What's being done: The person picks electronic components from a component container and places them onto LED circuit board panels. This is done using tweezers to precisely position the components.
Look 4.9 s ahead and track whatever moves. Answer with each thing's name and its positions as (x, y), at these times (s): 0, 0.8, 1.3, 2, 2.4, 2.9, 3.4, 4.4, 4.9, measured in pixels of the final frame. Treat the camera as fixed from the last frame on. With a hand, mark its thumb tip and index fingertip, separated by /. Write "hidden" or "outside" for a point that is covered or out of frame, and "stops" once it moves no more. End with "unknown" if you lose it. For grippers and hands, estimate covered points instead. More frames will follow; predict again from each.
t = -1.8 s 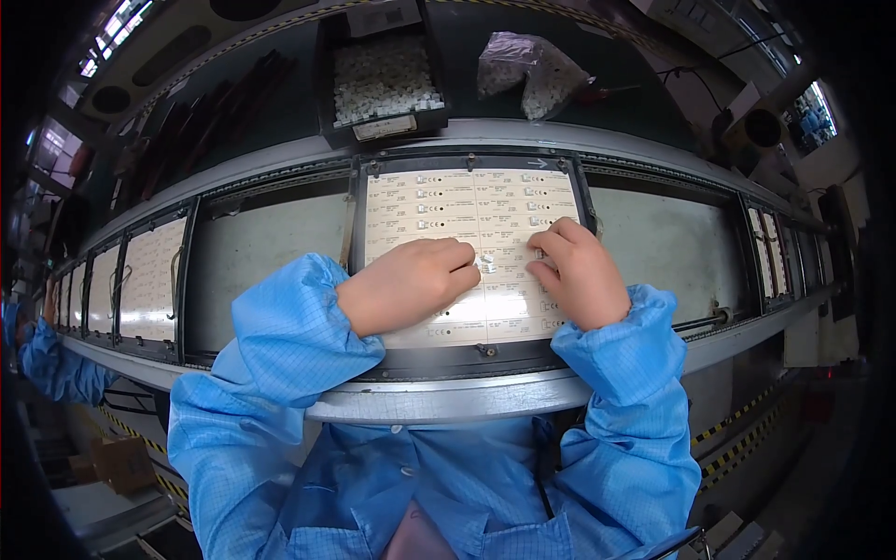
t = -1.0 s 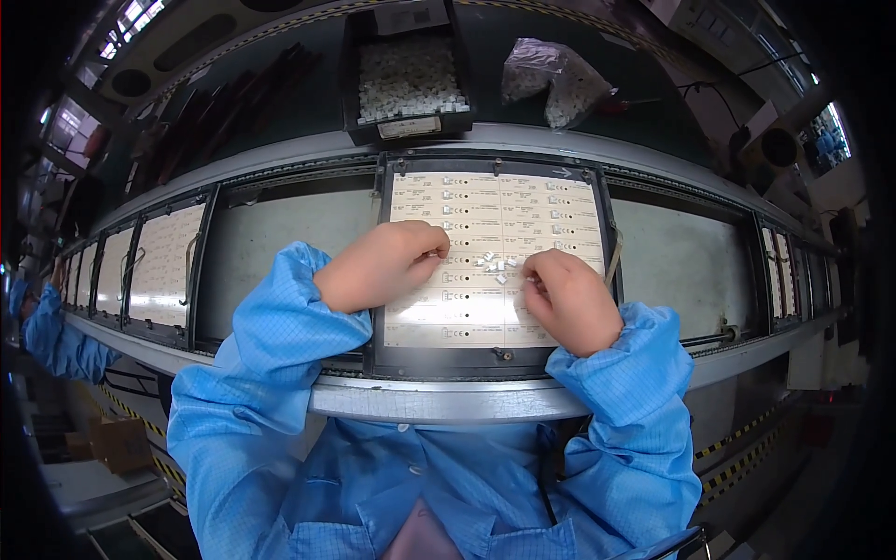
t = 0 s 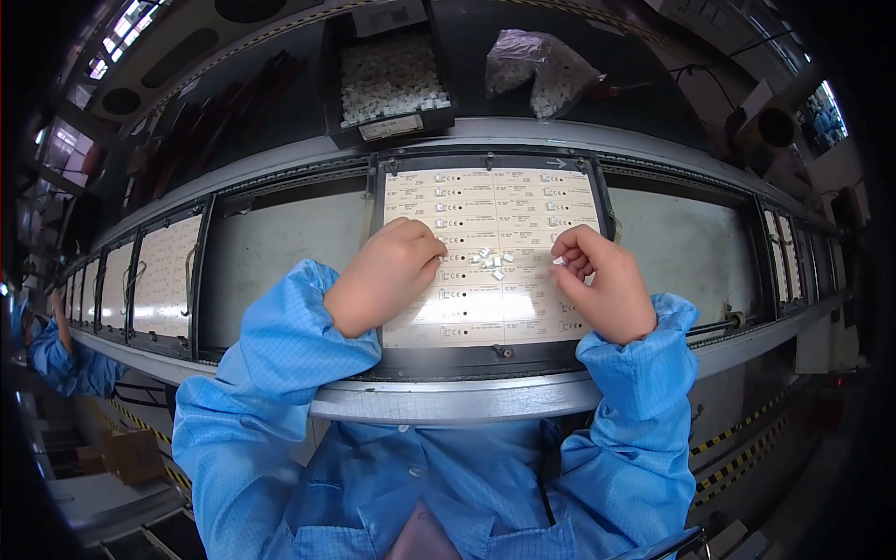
small white connector: (440, 251) (458, 244) (472, 239) stops
small white connector: (559, 260) (571, 268) hidden hidden hidden hidden hidden (589, 249) (589, 249)
small white connector: hidden (492, 257) (449, 258) (458, 264) (464, 263) (466, 264) (470, 263) stops
small white connector: hidden hidden hidden (574, 251) (582, 255) (589, 256) (594, 263) (591, 290) hidden
small white connector: hidden hidden hidden hidden hidden hidden hidden (513, 256) (464, 294)
left hand: (433, 263)/(441, 254) (478, 272)/(484, 259) (434, 272)/(439, 264) (446, 285)/(454, 273) (449, 288)/(457, 272) (448, 289)/(457, 273) (451, 290)/(459, 275) (498, 268)/(507, 254) (448, 307)/(464, 292)
right hand: (558, 270)/(557, 257) (574, 276)/(570, 266) (558, 276)/(556, 253) (571, 261)/(573, 252) (578, 265)/(574, 250) (584, 267)/(576, 250) (591, 272)/(584, 253) (589, 299)/(589, 287) (557, 285)/(546, 257)

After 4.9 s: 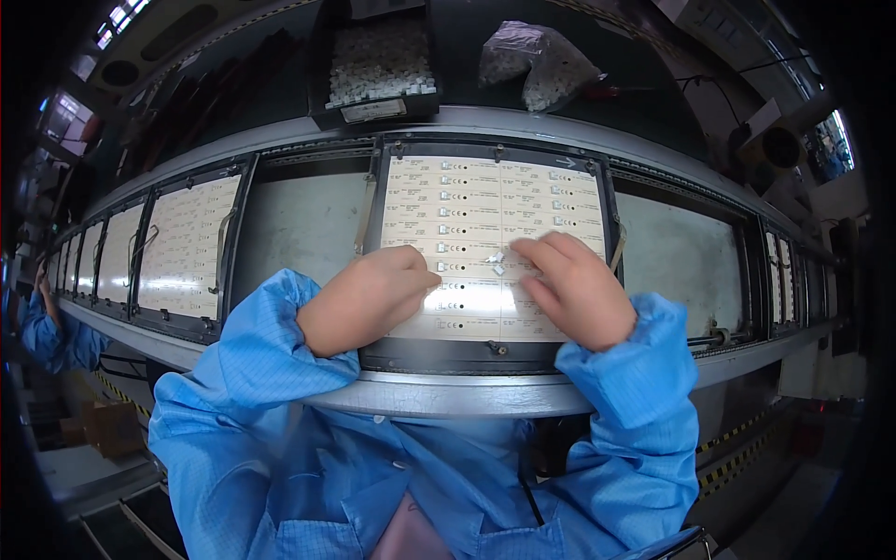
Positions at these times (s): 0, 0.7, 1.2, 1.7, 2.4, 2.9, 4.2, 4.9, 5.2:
small white connector: (435, 284) (439, 284) (457, 280) (452, 283) (446, 287) stops
small white connector: (507, 253) (509, 262) (568, 290) (565, 311) (569, 295) (570, 297) (570, 313) stops
small white connector: hidden (493, 261) (493, 261) (501, 260) (430, 296) (444, 307) (437, 308) (445, 307) (448, 308)
left hand: (419, 296)/(436, 282) (432, 297)/(440, 282) (440, 301)/(448, 281) (486, 267)/(492, 257) (430, 306)/(439, 295) (439, 316)/(446, 304) (432, 316)/(439, 301) (439, 316)/(444, 307) (439, 323)/(446, 313)
right hand: (533, 283)/(523, 254) (517, 268)/(514, 253) (575, 298)/(570, 284) (573, 319)/(569, 307) (577, 322)/(571, 309) (578, 323)/(574, 309) (579, 323)/(576, 309) (575, 324)/(570, 307) (529, 299)/(523, 270)

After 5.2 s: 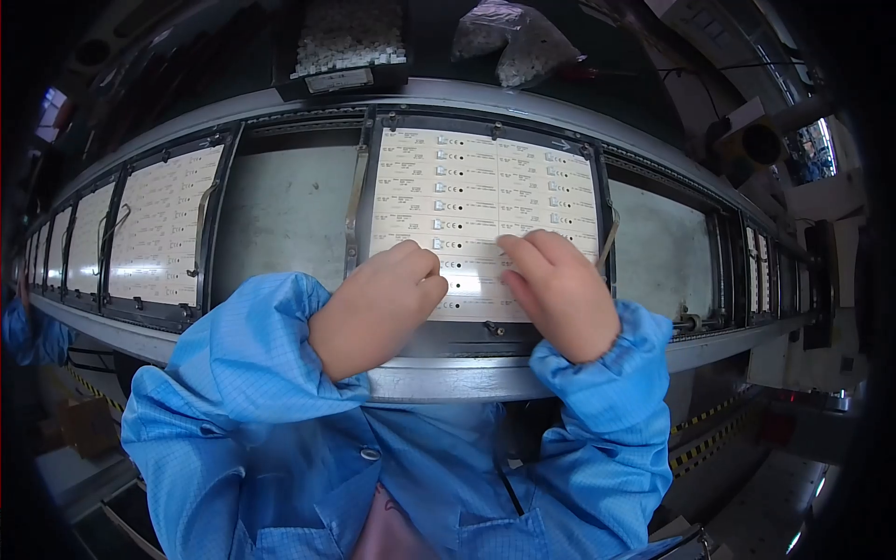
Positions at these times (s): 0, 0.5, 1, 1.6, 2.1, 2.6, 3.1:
small white connector: (504, 251) (562, 301) (555, 308) stops
small white connector: hidden hidden hidden (413, 284) (436, 302) stops
left hand: (427, 300)/(435, 289) (323, 39)/(330, 20) (329, 41)/(331, 35) (404, 286)/(419, 271) (427, 312)/(437, 299) stops
right hand: (517, 276)/(513, 248) (567, 305)/(566, 290) (564, 315)/(560, 301) (564, 318)/(564, 307) (600, 316)/(600, 296) (605, 316)/(609, 298) (611, 315)/(612, 298)

